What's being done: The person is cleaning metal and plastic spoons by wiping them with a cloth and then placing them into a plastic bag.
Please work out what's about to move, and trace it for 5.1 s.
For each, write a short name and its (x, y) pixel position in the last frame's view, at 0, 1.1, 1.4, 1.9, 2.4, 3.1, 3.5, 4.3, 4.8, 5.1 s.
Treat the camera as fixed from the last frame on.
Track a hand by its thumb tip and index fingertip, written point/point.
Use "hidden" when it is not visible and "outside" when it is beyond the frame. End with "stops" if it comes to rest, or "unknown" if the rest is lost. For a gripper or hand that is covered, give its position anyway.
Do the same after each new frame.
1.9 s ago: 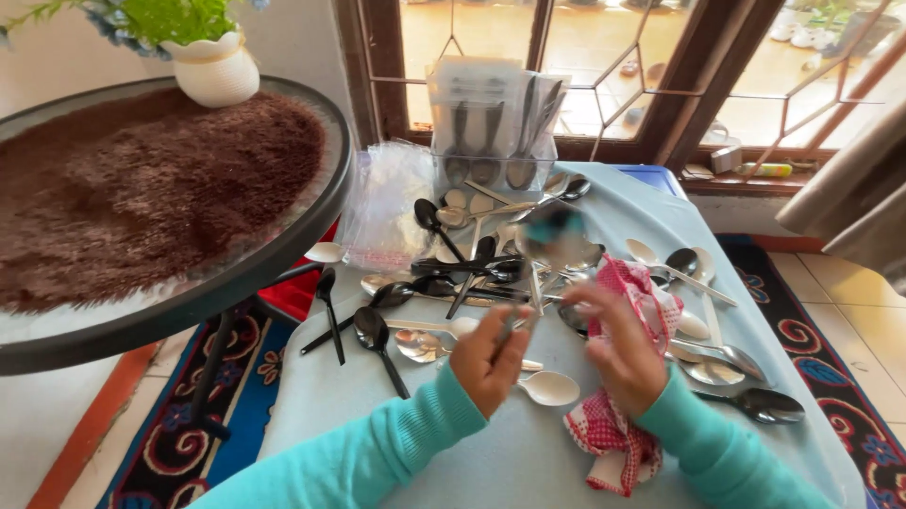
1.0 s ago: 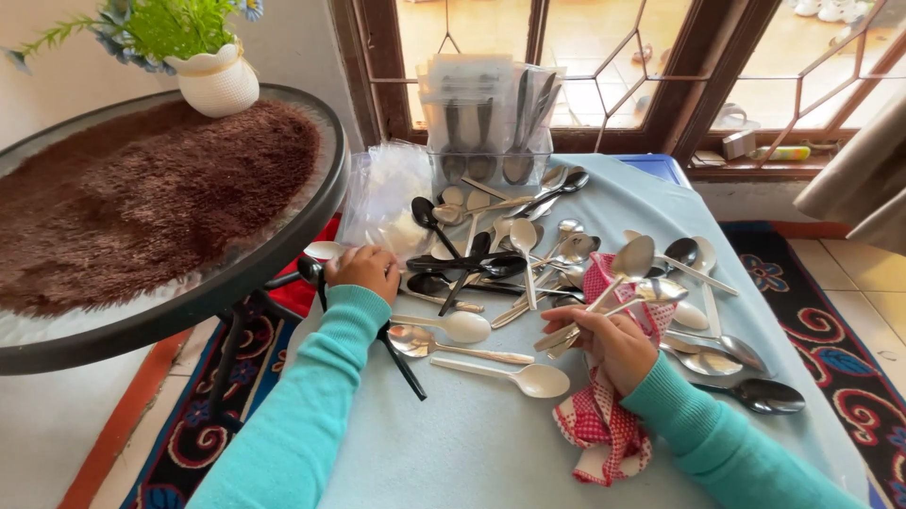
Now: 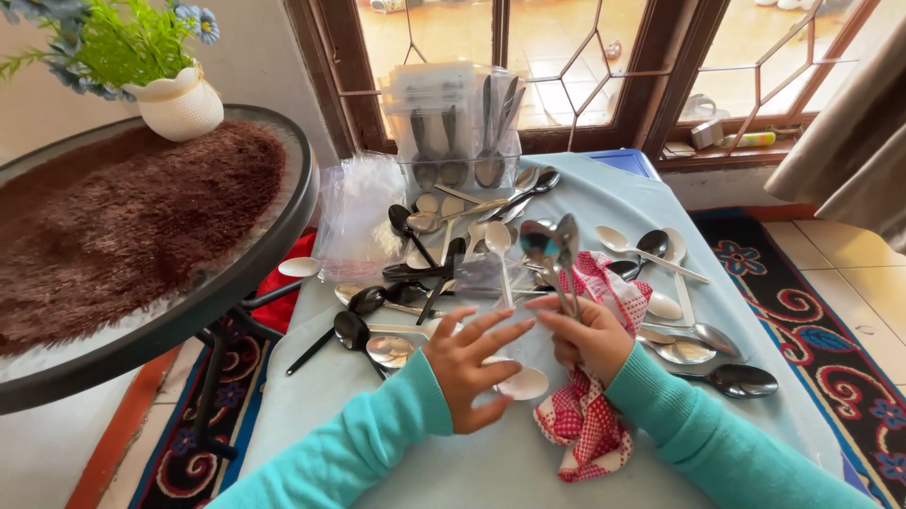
bunch of metal spoons: (562, 276) (554, 291) (528, 307) (531, 300) (505, 315) (483, 332) (485, 336) (487, 330) (471, 319) (469, 329)
clear plastic zip bag: (488, 290) (443, 263) (429, 260) (437, 266) (454, 285) (441, 285) (443, 287) (449, 291) (451, 311) (468, 329)
left hand: (509, 397)/(515, 373) (452, 296)/(464, 288) (447, 295)/(453, 278) (454, 300)/(459, 275) (474, 319)/(477, 300) (440, 293)/(455, 294) (444, 294)/(460, 301) (454, 307)/(469, 309) (505, 351)/(517, 352) (493, 338)/(517, 346)
right hand: (543, 314)/(526, 310) (564, 305)/(532, 297) (533, 335)/(514, 326) (546, 317)/(532, 316) (529, 341)/(513, 336) (516, 360)/(492, 342) (516, 362)/(502, 329) (515, 357)/(507, 336) (526, 342)/(521, 361) (544, 337)/(536, 354)

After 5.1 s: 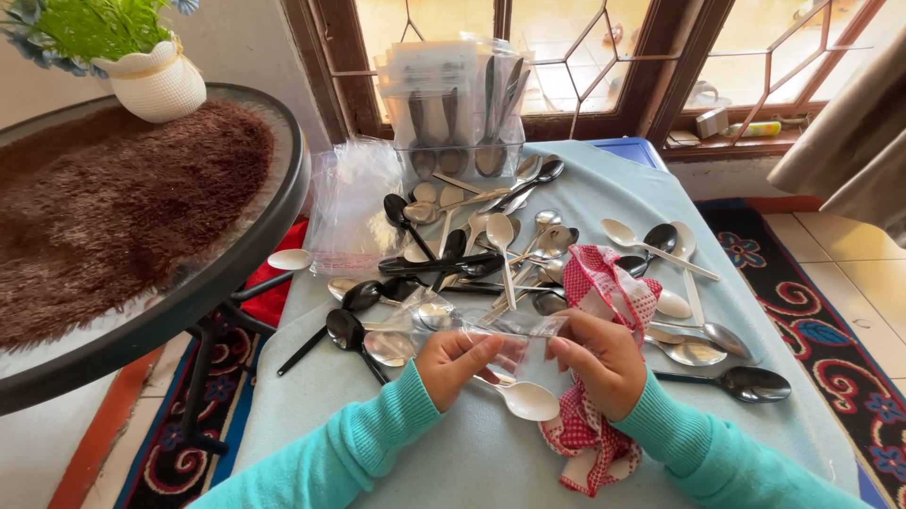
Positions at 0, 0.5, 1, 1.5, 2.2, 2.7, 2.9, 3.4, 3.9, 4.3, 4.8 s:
bunch of metal spoons: (474, 328) (476, 348) (471, 294) (601, 329) (516, 347) (467, 290) (470, 290) (451, 283) (445, 281) (470, 302) (485, 285)
clear plastic zip bag: (474, 328) (476, 350) (477, 289) (601, 306) (524, 275) (453, 238) (455, 237) (437, 231) (452, 245) (479, 251) (488, 241)
left hand: (500, 338)/(524, 345) (483, 339)/(522, 355) (442, 318)/(496, 343) (471, 330)/(483, 365) (504, 350)/(505, 329) (462, 301)/(458, 282) (468, 303)/(462, 281) (469, 310)/(463, 277) (459, 292)/(460, 280) (475, 308)/(480, 309) (469, 302)/(459, 269)
right hand: (555, 338)/(545, 354) (522, 394)/(514, 344) (527, 269)/(503, 262) (605, 224)/(595, 207) (531, 178)/(501, 181) (482, 224)/(468, 220) (478, 225)/(476, 216) (476, 225)/(473, 200) (492, 204)/(486, 180) (479, 231)/(474, 203) (478, 227)/(478, 188)

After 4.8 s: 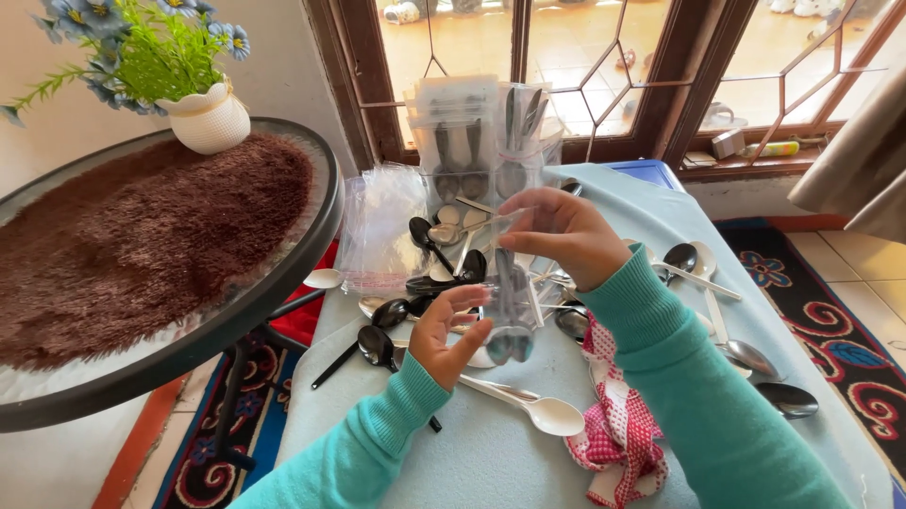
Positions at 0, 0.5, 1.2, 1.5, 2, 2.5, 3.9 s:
bunch of metal spoons: (507, 304) (497, 334) (468, 326) (472, 331) (472, 340) (451, 336) (455, 320)
clear plastic zip bag: (510, 262) (489, 278) (456, 273) (463, 273) (472, 287) (453, 280) (445, 270)
left hand: (492, 320)/(481, 288) (494, 323)/(479, 307) (443, 289)/(443, 290) (460, 302)/(451, 297) (470, 300)/(460, 310) (445, 292)/(424, 308) (416, 276)/(410, 263)
right hand: (501, 248)/(500, 211) (470, 288)/(462, 233) (486, 263)/(477, 231) (465, 285)/(462, 277) (462, 292)/(460, 281) (464, 275)/(454, 251) (483, 258)/(473, 214)

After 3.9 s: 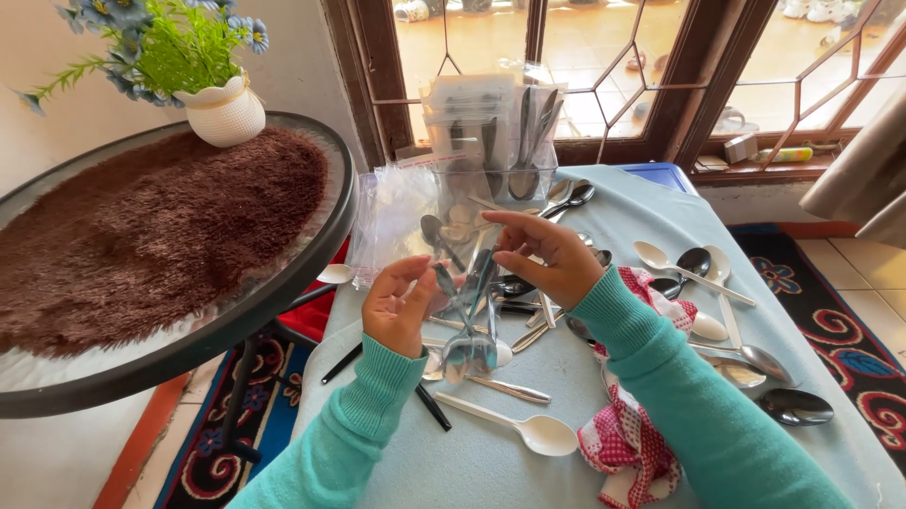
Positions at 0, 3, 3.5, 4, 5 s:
bunch of metal spoons: (469, 318) (537, 152) stops
clear plastic zip bag: (460, 269) (539, 143) stops
red and white checkered cloth: (627, 417) (627, 417) (627, 417) (647, 407) (667, 364)
white plastic spoon: (515, 424) hidden hidden hidden (542, 348)
right hand: (499, 257)/(489, 213) (553, 129)/(551, 137) (566, 150)/(586, 143) (593, 349)/(600, 302) (662, 292)/(680, 254)

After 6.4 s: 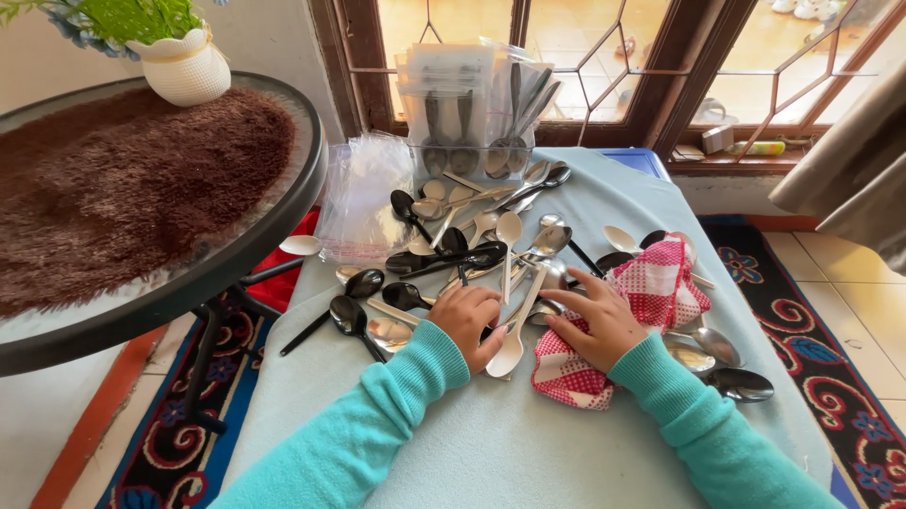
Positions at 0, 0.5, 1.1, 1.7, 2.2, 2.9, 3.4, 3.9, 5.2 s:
black plastic spoon: (337, 308) (337, 308) (360, 297) (351, 357) stops
pair of metal spoons: (392, 325) (392, 325) (392, 325) (389, 261) (383, 268) (386, 248) (421, 268) (426, 278) (424, 288)
pair of metal spoons: hidden hidden hidden hidden hidden (545, 259) (545, 259) (551, 265) (587, 238)
left hand: (505, 329)/(489, 327) (492, 315)/(491, 297) (385, 327)/(350, 300) (359, 257)/(338, 257) (355, 267)/(344, 265) (349, 219)/(340, 217) (388, 233)/(381, 236) (401, 250)/(394, 251) (429, 271)/(424, 250)
right hand: (546, 319)/(541, 293) (550, 320)/(547, 287) (551, 315)/(544, 294) (553, 311)/(545, 293) (553, 312)/(545, 293) (549, 313)/(543, 293) (547, 310)/(540, 291) (558, 303)/(571, 253) (631, 271)/(642, 231)

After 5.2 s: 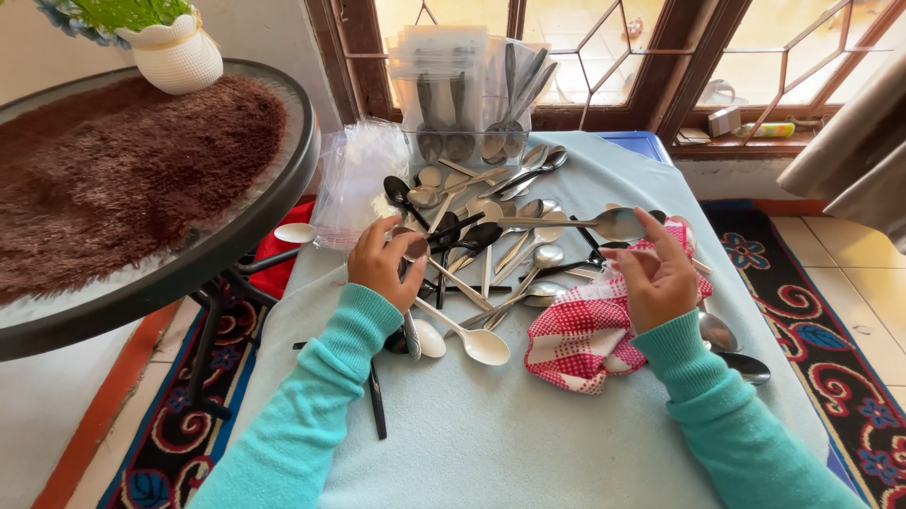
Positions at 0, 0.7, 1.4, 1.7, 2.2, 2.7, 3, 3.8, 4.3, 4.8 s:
pair of metal spoons: (418, 276) (402, 262) stops
pair of metal spoons: (580, 223) (484, 242) (498, 271) (504, 274) (453, 222) (452, 214) (455, 214) (465, 221) (488, 237) (511, 270)
metal spoon: (518, 300) (518, 300) (518, 300) (518, 300) (518, 300) (541, 291) (544, 293) (537, 322) (540, 309) (553, 315)
left hand: (423, 259)/(418, 237) (455, 269)/(450, 266) (462, 273)/(464, 291) (472, 281)/(467, 297) (423, 243)/(430, 251) (421, 239)/(426, 245) (424, 241)/(429, 248) (433, 248)/(438, 252) (450, 261)/(454, 265) (467, 279)/(475, 286)
right hand: (624, 256)/(635, 215) (544, 309)/(535, 286) (573, 272)/(563, 268) (569, 276)/(560, 266) (548, 314)/(529, 277) (549, 305)/(535, 282) (543, 304)/(545, 301) (570, 285)/(561, 295) (599, 268)/(587, 247) (582, 270)/(582, 247)

